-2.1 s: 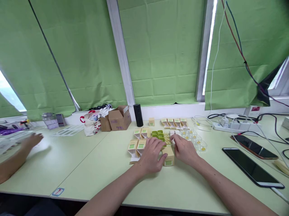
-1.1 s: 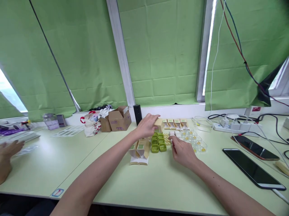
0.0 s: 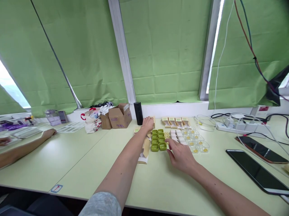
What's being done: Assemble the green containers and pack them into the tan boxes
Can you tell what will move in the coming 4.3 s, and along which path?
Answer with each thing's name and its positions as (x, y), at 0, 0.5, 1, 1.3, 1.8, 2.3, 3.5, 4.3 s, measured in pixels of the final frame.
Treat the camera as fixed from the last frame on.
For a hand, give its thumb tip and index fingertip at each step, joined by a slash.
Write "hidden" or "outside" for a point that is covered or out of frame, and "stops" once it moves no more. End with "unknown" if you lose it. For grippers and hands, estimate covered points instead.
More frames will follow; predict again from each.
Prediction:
square green container: (163, 146) (163, 146) (163, 146) (163, 146) (163, 146) hidden (167, 142) (166, 141)
right hand: (170, 150)/(166, 143) (170, 151)/(165, 144) (170, 151)/(165, 144) (171, 152)/(168, 151) (171, 157)/(170, 157) (170, 154)/(170, 152) (170, 146)/(170, 134) (168, 144)/(168, 136)

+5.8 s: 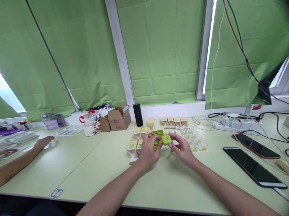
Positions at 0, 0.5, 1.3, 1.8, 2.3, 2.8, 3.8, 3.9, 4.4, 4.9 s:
square green container: (166, 140) (166, 144) (160, 139) (160, 138) (159, 137) (161, 138) (162, 140) (162, 140) (163, 140) (164, 143)
left hand: (161, 144)/(161, 140) (161, 147)/(169, 139) (160, 143)/(158, 133) (160, 142)/(158, 133) (161, 141)/(157, 132) (161, 143)/(159, 134) (163, 145)/(161, 135) (163, 145)/(161, 136) (164, 146)/(162, 136) (165, 148)/(165, 138)
right hand: (169, 143)/(167, 136) (167, 144)/(166, 139) (173, 149)/(169, 148) (175, 150)/(169, 148) (173, 141)/(170, 143) (171, 138)/(169, 136) (170, 141)/(170, 138) (170, 141)/(169, 138) (168, 142)/(169, 140) (170, 144)/(166, 143)

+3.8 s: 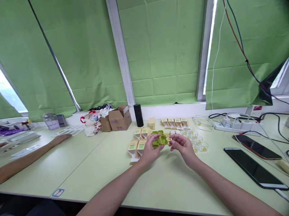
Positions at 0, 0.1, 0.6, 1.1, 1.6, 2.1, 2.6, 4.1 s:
left hand: (163, 145)/(161, 136) (163, 145)/(161, 136) (164, 146)/(163, 137) (166, 149)/(166, 139) (166, 150)/(166, 139) (167, 150)/(167, 140) (166, 151)/(167, 140) (163, 143)/(162, 146)
right hand: (170, 141)/(170, 138) (170, 141)/(170, 138) (169, 142)/(170, 141) (171, 144)/(167, 143) (171, 144)/(168, 144) (170, 144)/(167, 145) (169, 145)/(166, 146) (170, 147)/(165, 138)

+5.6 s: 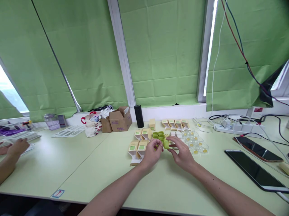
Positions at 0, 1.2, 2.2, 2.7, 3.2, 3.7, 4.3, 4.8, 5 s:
left hand: (164, 144)/(162, 147) (162, 142)/(160, 146) (164, 148)/(165, 138) (164, 147)/(165, 139) (164, 147)/(165, 138) (164, 147)/(165, 138) (165, 147)/(164, 137) (162, 144)/(164, 139) (163, 143)/(163, 140)

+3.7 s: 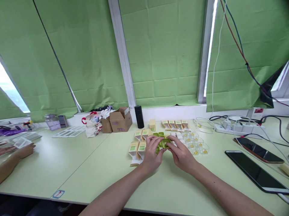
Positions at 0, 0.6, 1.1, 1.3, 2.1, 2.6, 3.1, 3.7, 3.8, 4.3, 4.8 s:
white plastic insert: hidden hidden hidden hidden hidden hidden (177, 147) (176, 146) (176, 146) (172, 139) (171, 141)
left hand: (165, 147)/(165, 138) (165, 148)/(165, 138) (162, 145)/(164, 139) (163, 144)/(164, 140) (163, 144)/(163, 140) (164, 149)/(169, 140) (162, 147)/(159, 138) stops
right hand: (171, 148)/(164, 145) (171, 147)/(164, 144) (171, 144)/(168, 138) (172, 144)/(168, 137) (170, 147)/(168, 139) (169, 148)/(168, 138) (183, 140)/(178, 139) (180, 147)/(177, 145) (180, 147)/(177, 145) (173, 138)/(171, 137) (173, 141)/(172, 137)

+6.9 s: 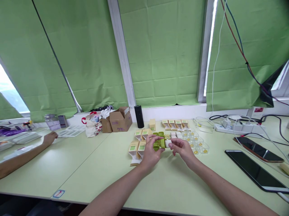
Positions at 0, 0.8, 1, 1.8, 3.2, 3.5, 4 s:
left hand: (163, 149)/(163, 139) (164, 150)/(164, 140) (165, 151)/(164, 141) (166, 150)/(165, 142) (167, 145)/(167, 138) stops
right hand: (168, 144)/(168, 144) (168, 144)/(168, 146) (168, 143)/(168, 146) (168, 143)/(168, 146) (169, 148)/(164, 140) stops

